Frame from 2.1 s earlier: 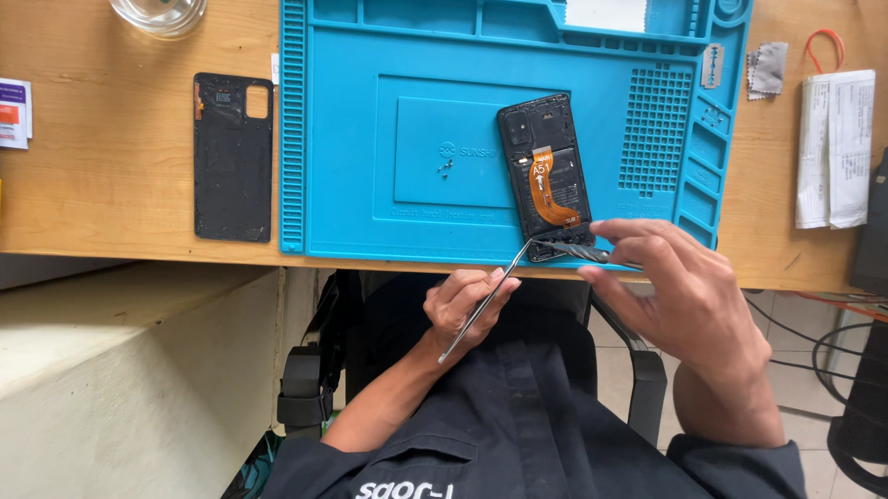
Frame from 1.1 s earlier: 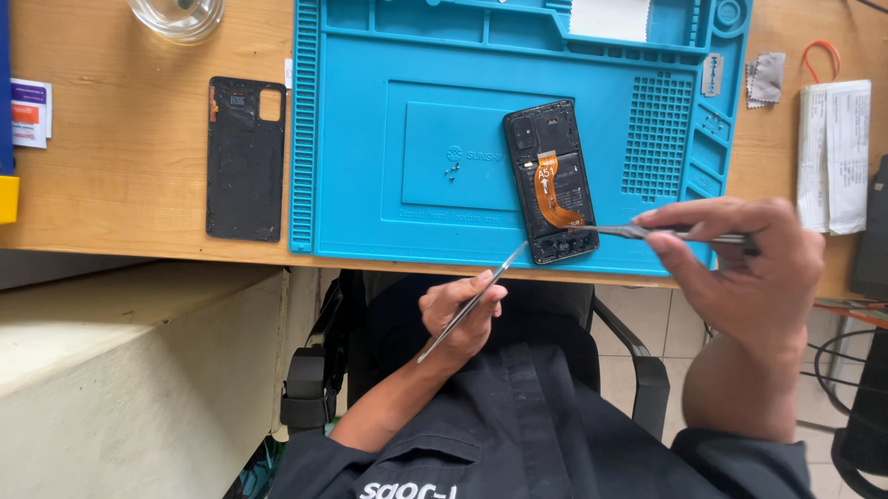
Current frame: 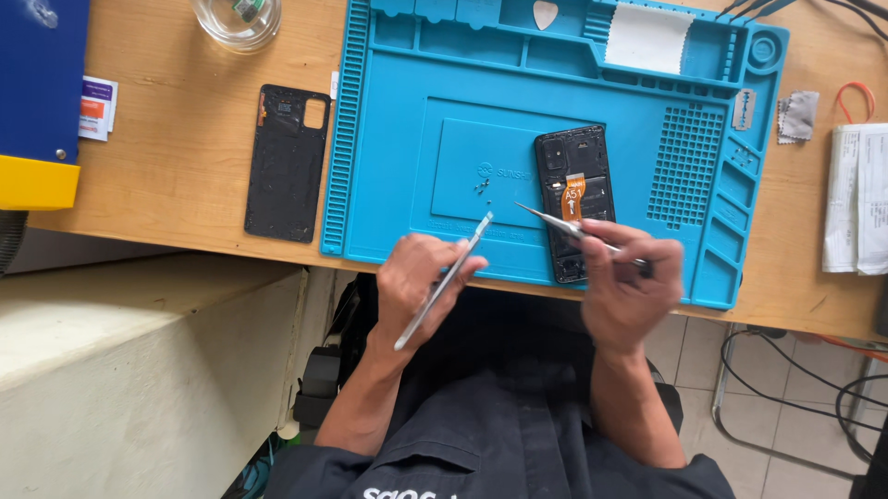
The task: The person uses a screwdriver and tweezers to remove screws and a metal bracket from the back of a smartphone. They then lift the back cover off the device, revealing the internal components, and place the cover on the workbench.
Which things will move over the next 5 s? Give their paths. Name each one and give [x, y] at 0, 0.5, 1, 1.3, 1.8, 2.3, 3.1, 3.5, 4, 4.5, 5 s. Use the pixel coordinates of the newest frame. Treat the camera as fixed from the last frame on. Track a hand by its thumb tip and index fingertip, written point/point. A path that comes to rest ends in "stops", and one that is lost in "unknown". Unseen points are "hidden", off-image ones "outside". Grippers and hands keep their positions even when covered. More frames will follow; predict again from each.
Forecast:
silver tweezers: [443, 283] [501, 327] [503, 327] [504, 324] [505, 323] [511, 320] [502, 320] stops
precision screwdriver: [583, 236] [638, 303] [636, 303] [631, 303] [623, 303] [591, 281] [610, 291] [594, 290] [607, 293] [604, 289] [595, 287]
left hand: [483, 261]/[469, 250] [545, 317]/[528, 309] [548, 314]/[529, 309] [550, 314]/[531, 305] [549, 312]/[532, 303] [555, 311]/[536, 300] [537, 319]/[533, 301] [533, 316]/[532, 296] stops
right hand: [591, 236]/[617, 258] [634, 308]/[681, 323] [631, 303]/[675, 317] [624, 305]/[667, 318] [616, 306]/[649, 322] [608, 301]/[621, 310] [602, 314]/[634, 307] [605, 304]/[625, 307] [605, 312]/[627, 297] [589, 317]/[625, 293] [601, 312]/[619, 303]

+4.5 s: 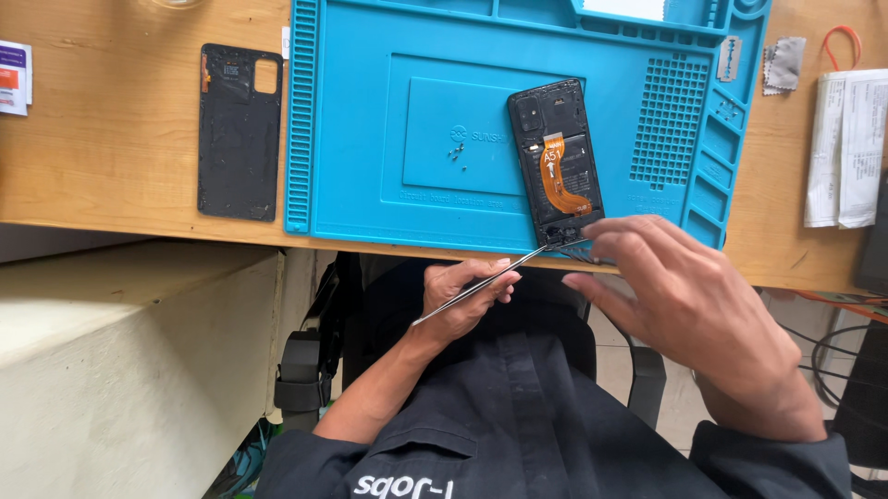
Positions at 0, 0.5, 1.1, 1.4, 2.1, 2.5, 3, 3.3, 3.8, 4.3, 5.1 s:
silver tweezers: [479, 286] [479, 286] [480, 288] [483, 289] [485, 287] [485, 285] [484, 284] [480, 287] [441, 254] [428, 232] [430, 224]
precision screwdriver: [583, 254] [573, 252] [585, 256] [579, 253] [581, 252] [586, 255] [588, 261] [597, 260] [568, 193] [536, 166] [544, 170]
left hand: [513, 284]/[512, 265] [513, 283]/[512, 266] [515, 286]/[513, 267] [518, 284]/[512, 270] [519, 283]/[510, 266] [519, 281]/[511, 267] [513, 281]/[512, 267] [511, 282]/[509, 265] [484, 225]/[475, 215] [467, 206]/[452, 190] [470, 197]/[457, 190]
right hand: [568, 283]/[605, 256] [581, 277]/[599, 267] [569, 282]/[602, 242] [574, 275]/[599, 255] [597, 264]/[610, 258] [587, 275]/[615, 269] [596, 275]/[615, 281] [604, 272]/[627, 282] [557, 191]/[589, 204] [536, 167]/[563, 174] [545, 172]/[572, 176]

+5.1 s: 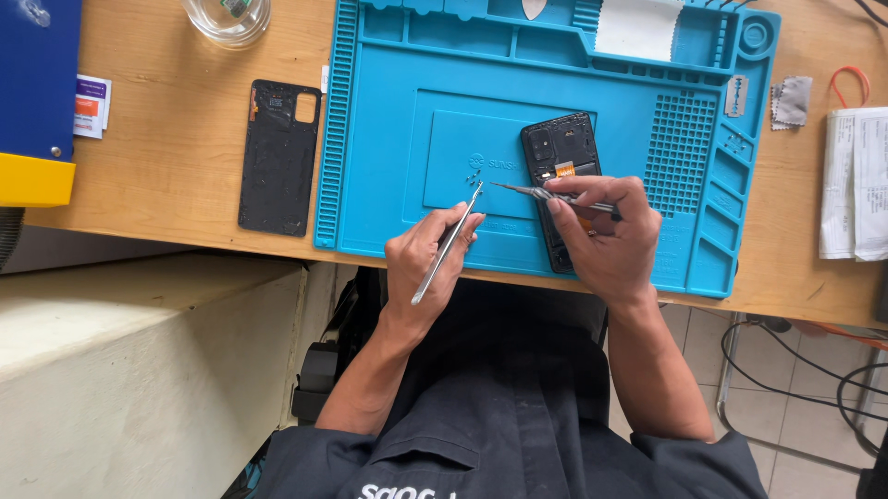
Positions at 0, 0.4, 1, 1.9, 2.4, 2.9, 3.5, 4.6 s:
opened smartphone with orange flex cable: [568, 187] [568, 187] [575, 184] [553, 119] [553, 119] [563, 119] [552, 111] [547, 111]
silver tweezers: [447, 244] [427, 255] [412, 238] [417, 237] [469, 177] [476, 119] [486, 101] [457, 87]
precision screwdriver: [555, 197] [689, 195] [666, 164] [620, 93] [559, 196] [537, 190] [527, 190] [535, 190]
left hand: [484, 220]/[473, 213] [466, 232]/[451, 209] [442, 216]/[430, 191] [448, 216]/[436, 192] [503, 179]/[501, 126] [498, 143]/[501, 73] [515, 143]/[513, 57] [493, 110]/[486, 41]
right hand: [554, 199]/[579, 204] [686, 218]/[699, 257] [573, 252]/[614, 211] [607, 139]/[609, 144] [579, 209]/[561, 190] [544, 196]/[546, 188] stops

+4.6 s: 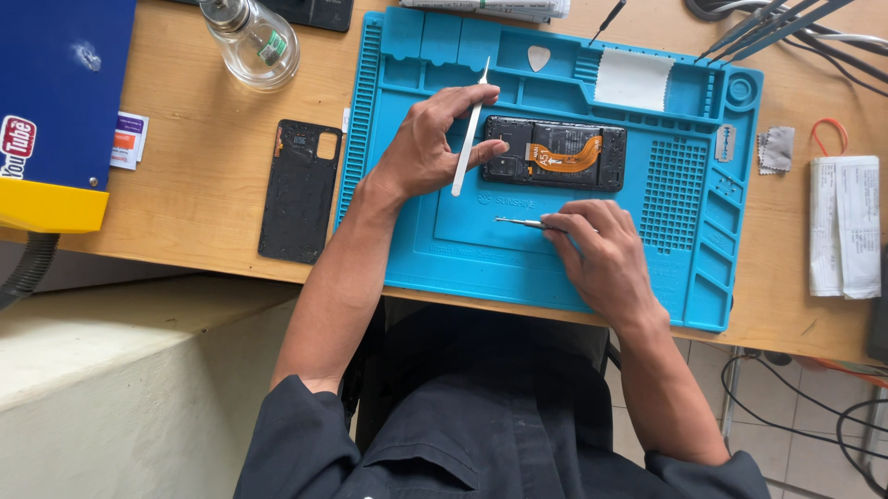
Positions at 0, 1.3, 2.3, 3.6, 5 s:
precision screwdriver: [541, 225] [737, 241] [737, 246] [749, 255] hidden
cluster of tiny screws: [498, 219] [720, 238] hidden hidden hidden
right hand: [545, 231]/[547, 220] [734, 248]/[734, 240] [732, 249]/[749, 253] [698, 263]/[715, 227] [704, 42]/[729, 78]

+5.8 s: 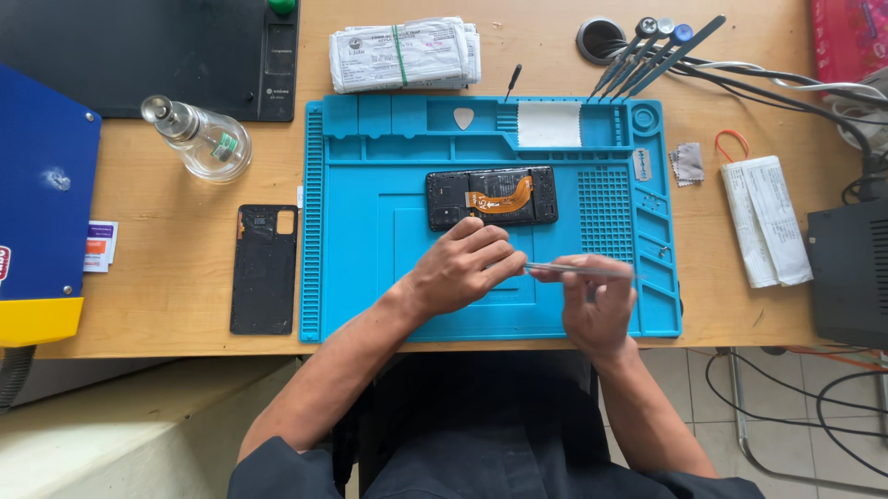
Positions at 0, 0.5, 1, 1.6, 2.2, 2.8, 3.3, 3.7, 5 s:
silver tweezers: [572, 269] [624, 174] [637, 60] [629, 56] [618, 52] stops
small grey cloth: [685, 164] [685, 164] [685, 164] [685, 164] [684, 165] [650, 167] [649, 160] stops
folded white papers: [766, 222] [766, 222] [766, 222] [766, 222] [766, 222] [766, 222] [766, 222] [766, 222] [782, 161]
left hand: [530, 268]/[517, 261] [516, 255]/[509, 194] [475, 246]/[471, 177] [472, 251]/[470, 185] [473, 251]/[469, 190] [471, 251]/[466, 197] stops
right hand: [561, 270]/[571, 262] [600, 176]/[603, 171] [609, 77]/[613, 71] [597, 78]/[608, 81] [687, 161]/[705, 156] [659, 164]/[676, 164] [658, 159]/[666, 153] [655, 156]/[658, 155] [782, 184]/[782, 179]

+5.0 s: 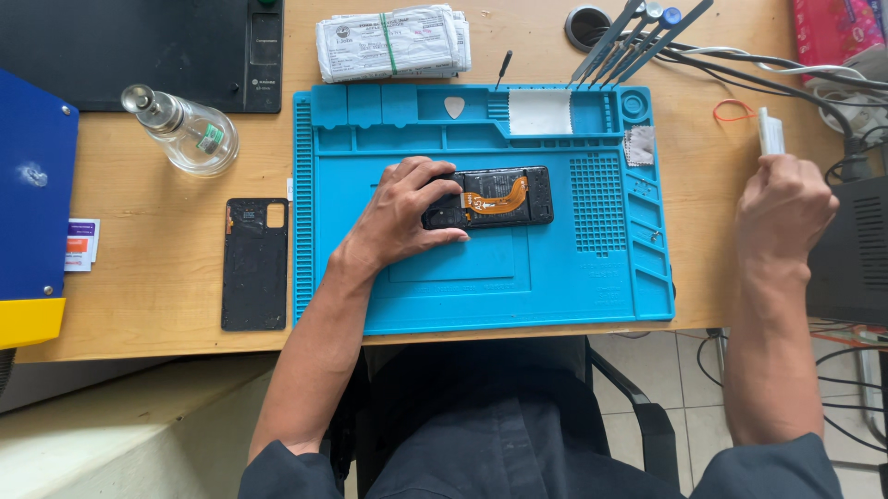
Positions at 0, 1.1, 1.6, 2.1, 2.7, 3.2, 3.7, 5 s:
opened smartphone with orange flex cable: [487, 197] [489, 197] [488, 194] [486, 199] [490, 196] [495, 193] [493, 191] [504, 233]
folded white papers: [771, 139] [805, 120] hidden hidden hidden hidden hidden hidden
left hand: [465, 239]/[458, 190] [464, 239]/[459, 188] [463, 233]/[459, 190] [462, 241]/[457, 189] [468, 238]/[462, 187] [468, 228]/[466, 184] [467, 226]/[464, 181] [441, 246]/[423, 204]
right hand: [767, 168]/[767, 164] [818, 149]/[811, 145] unknown

